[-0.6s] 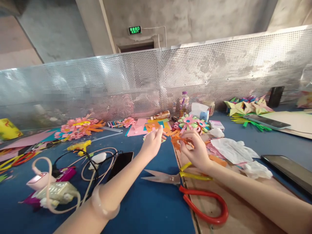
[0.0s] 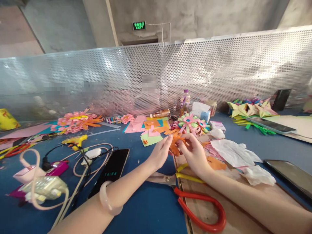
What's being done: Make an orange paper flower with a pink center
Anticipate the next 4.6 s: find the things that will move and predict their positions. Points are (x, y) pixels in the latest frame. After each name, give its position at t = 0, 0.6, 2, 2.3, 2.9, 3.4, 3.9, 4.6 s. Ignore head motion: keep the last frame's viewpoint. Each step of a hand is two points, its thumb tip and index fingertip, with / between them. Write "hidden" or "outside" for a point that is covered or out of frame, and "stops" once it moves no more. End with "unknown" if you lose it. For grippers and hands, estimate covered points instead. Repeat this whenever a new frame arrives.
left hand: (172, 136)/(178, 144) (175, 141)/(175, 145) (174, 143)/(173, 146) (173, 144)/(171, 148) (173, 145)/(172, 149) (174, 147)/(173, 151) stops

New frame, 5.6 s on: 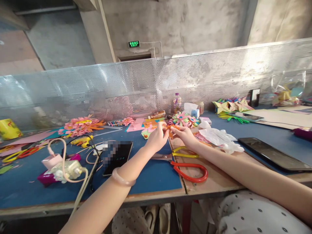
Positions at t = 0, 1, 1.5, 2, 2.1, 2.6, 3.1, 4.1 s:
left hand: (168, 131)/(167, 126) (170, 133)/(169, 136) (168, 131)/(167, 136) (168, 132)/(167, 136) (168, 132)/(167, 136) (168, 133)/(168, 136) stops

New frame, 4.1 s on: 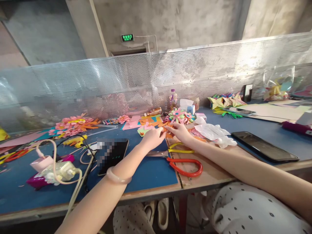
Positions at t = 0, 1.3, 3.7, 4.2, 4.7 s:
orange paper flower: (166, 131) (164, 128) (99, 119) (100, 118) (110, 122)
yellow hot glue gun: (76, 140) (76, 140) hidden hidden (129, 92)
left hand: (165, 133)/(164, 136) (164, 129)/(163, 131) (96, 119)/(96, 120) (98, 118)/(98, 116) (110, 120)/(111, 120)

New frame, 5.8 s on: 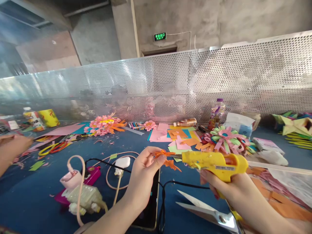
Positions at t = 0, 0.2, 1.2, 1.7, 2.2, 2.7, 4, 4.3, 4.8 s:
orange paper flower: (166, 158) (168, 159) (171, 161) (170, 160) (170, 160) (167, 159) (159, 150) (159, 151) (145, 142)
yellow hot glue gun: (217, 164) (218, 164) (221, 166) (221, 168) (224, 170) (223, 173) (171, 135) (138, 135) (121, 143)
left hand: (165, 156)/(161, 152) (166, 157)/(163, 154) (168, 160)/(166, 157) (167, 160)/(163, 157) (167, 160)/(163, 158) (167, 158)/(162, 156) (157, 148)/(156, 147) (156, 148)/(156, 146) (143, 141)/(140, 141)
right hand: (200, 169)/(208, 185) (203, 168)/(208, 183) (205, 171)/(218, 188) (205, 172)/(213, 185) (207, 173)/(216, 189) (207, 176)/(208, 178) (168, 139)/(168, 145) (140, 139)/(139, 139) unknown

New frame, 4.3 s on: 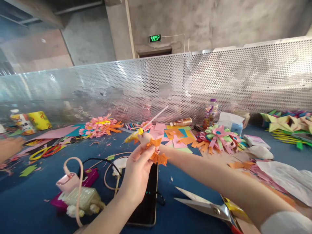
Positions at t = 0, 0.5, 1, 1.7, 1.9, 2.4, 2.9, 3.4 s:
orange paper flower: (156, 150) (143, 141) (149, 144) (159, 153) (160, 154) (160, 155) (163, 157) (172, 160)
yellow hot glue gun: (135, 136) (118, 144) (97, 153) stops
small orange paper piece: hidden (173, 153) (173, 153) (176, 159) (177, 162) (179, 164) (184, 163) (194, 152)
left hand: (154, 146)/(154, 145) (141, 140)/(138, 140) (147, 143)/(146, 142) (158, 153)/(158, 151) (159, 152)/(159, 151) (160, 153)/(160, 151) (162, 154)/(163, 152) (171, 156)/(171, 157)

